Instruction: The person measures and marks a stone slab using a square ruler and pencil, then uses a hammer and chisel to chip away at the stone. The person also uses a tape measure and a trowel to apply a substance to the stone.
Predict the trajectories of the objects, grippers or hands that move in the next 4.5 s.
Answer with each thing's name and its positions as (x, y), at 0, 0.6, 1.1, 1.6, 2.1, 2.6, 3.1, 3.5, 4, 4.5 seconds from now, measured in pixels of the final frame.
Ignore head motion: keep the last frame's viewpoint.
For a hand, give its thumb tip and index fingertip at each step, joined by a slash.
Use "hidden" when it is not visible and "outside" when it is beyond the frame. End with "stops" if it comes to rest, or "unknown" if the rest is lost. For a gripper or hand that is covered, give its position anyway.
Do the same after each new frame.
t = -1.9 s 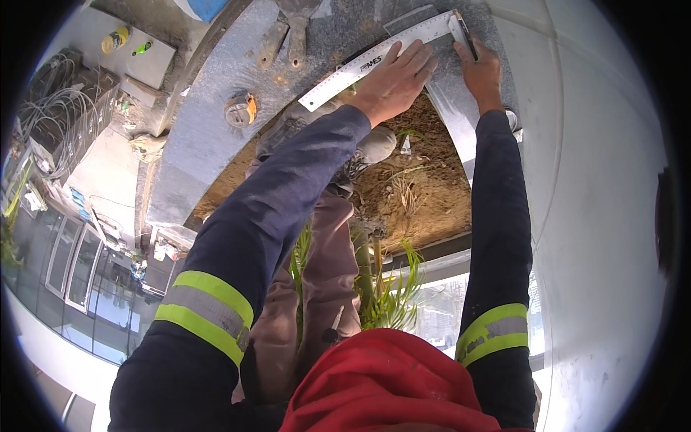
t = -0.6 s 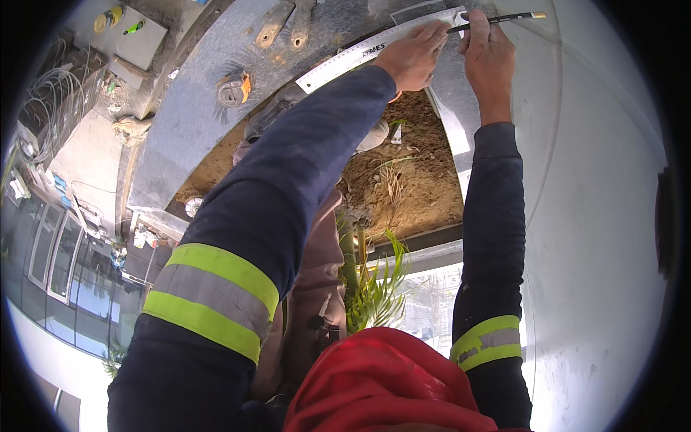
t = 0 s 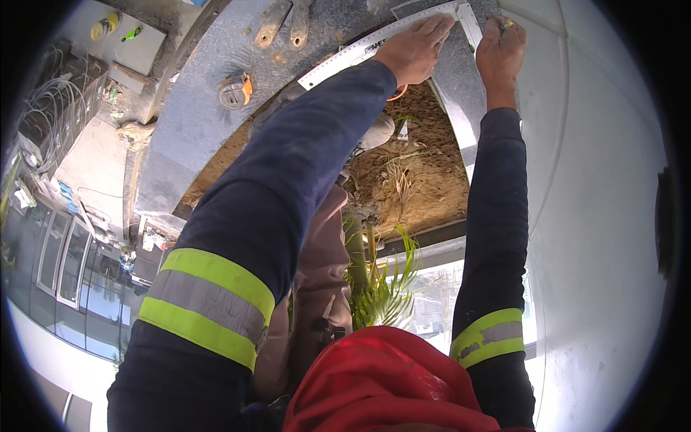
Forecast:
black pencil with yellow end: (502, 25) (474, 29) (474, 28) (474, 26) (473, 29) (519, 35) (449, 17) (473, 19) (435, 17) (422, 26)
left hand: (432, 56)/(437, 35) (432, 55)/(444, 28) (434, 51)/(447, 23) (433, 55)/(436, 33) (430, 58)/(437, 38) (429, 67)/(432, 40) (431, 75)/(425, 54) (432, 69)/(431, 46) (430, 71)/(432, 46) (424, 73)/(425, 55)
right hand: (478, 21)/(487, 14) (462, 33)/(473, 27) (462, 28)/(472, 23) (460, 30)/(476, 19) (462, 30)/(477, 19) (507, 33)/(507, 27) (421, 19)/(421, 18) (440, 16)/(441, 13) (434, 12)/(440, 11) (415, 20)/(413, 9)

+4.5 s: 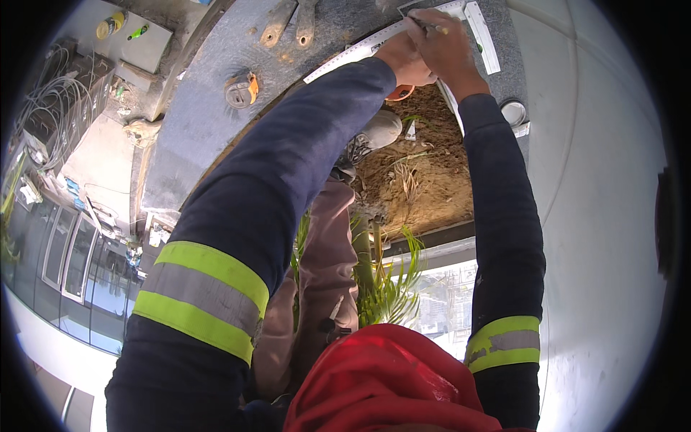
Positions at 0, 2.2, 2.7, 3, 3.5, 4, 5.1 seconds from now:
metal L-shaped square ruler: (376, 43) (390, 32) (397, 22) (408, 57) (359, 142) (332, 153) (401, 215)
black pencil with yellow end: (428, 25) (519, 58) (489, 48) (489, 106) (429, 221) (327, 257) (407, 249)
left hand: (429, 72)/(431, 54) (437, 75)/(449, 32) (442, 71)/(452, 30) (363, 94)/(361, 57) (331, 150)/(322, 149) (340, 247)/(331, 227) (328, 175)/(315, 168)
right hand: (420, 18)/(418, 8) (506, 59)/(520, 54) (474, 53)/(493, 44) (473, 109)/(482, 101) (418, 220)/(425, 209) (308, 259)/(313, 242) (405, 241)/(399, 225)

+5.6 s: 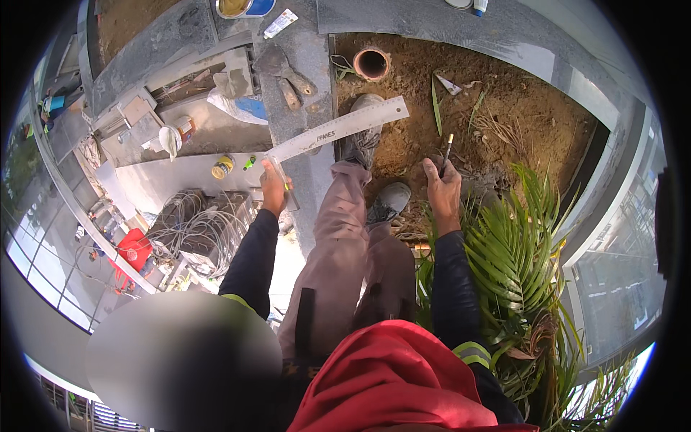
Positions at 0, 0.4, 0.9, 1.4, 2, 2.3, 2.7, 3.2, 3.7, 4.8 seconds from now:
metal L-shaped square ruler: (326, 134) (304, 142) (320, 113) (320, 102) stops
black pencil with yellow end: (446, 158) (417, 100) (400, 82) (444, 70) (464, 92) (367, 133) (380, 137) (487, 98) (481, 104) (466, 114)
yellow and grey tape measure: (312, 148) (312, 148) (312, 148) (312, 148) (311, 143) (357, 158) (330, 153) (271, 61) hidden hidden
left hand: (261, 160)/(281, 168) (250, 151)/(266, 160) (267, 125)/(271, 136) (272, 99)/(260, 100) (324, 149)/(307, 128) (354, 167)/(355, 114) (336, 150)/(328, 129) (315, 35)/(289, 24) outside outside
right hand: (427, 157)/(430, 156) (401, 105)/(409, 107) (387, 92)/(395, 87) (423, 76)/(432, 65) (447, 100)/(449, 87) (363, 150)/(363, 130) (384, 148)/(385, 135) (459, 104)/(475, 89) (462, 105)/(479, 95) (454, 113)/(460, 110)

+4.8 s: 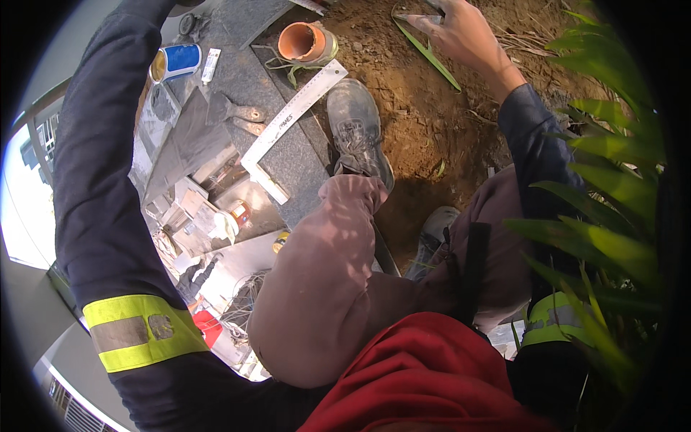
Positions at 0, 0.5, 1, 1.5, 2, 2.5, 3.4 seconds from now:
black pencil with yellow end: (435, 8) (432, 7) (417, 14) (400, 28) (296, 161) hidden hidden
yellow and grey tape measure: hidden hidden hidden (239, 137) (305, 200) hidden hidden
wide scraper trowel with wooden handle: (230, 110) (230, 110) (230, 110) (230, 110) (230, 110) (230, 110) (245, 72)
left hand: outside outside (177, 9)/(167, 15) (205, 118)/(235, 111) (316, 190)/(295, 175) (297, 176)/(286, 170) (273, 96)/(263, 96)
right hand: (416, 13)/(428, 12) (418, 15)/(433, 22) (411, 26)/(418, 18) (406, 41)/(410, 34) (317, 147)/(307, 146) (298, 160)/(289, 157) (259, 97)/(264, 69)

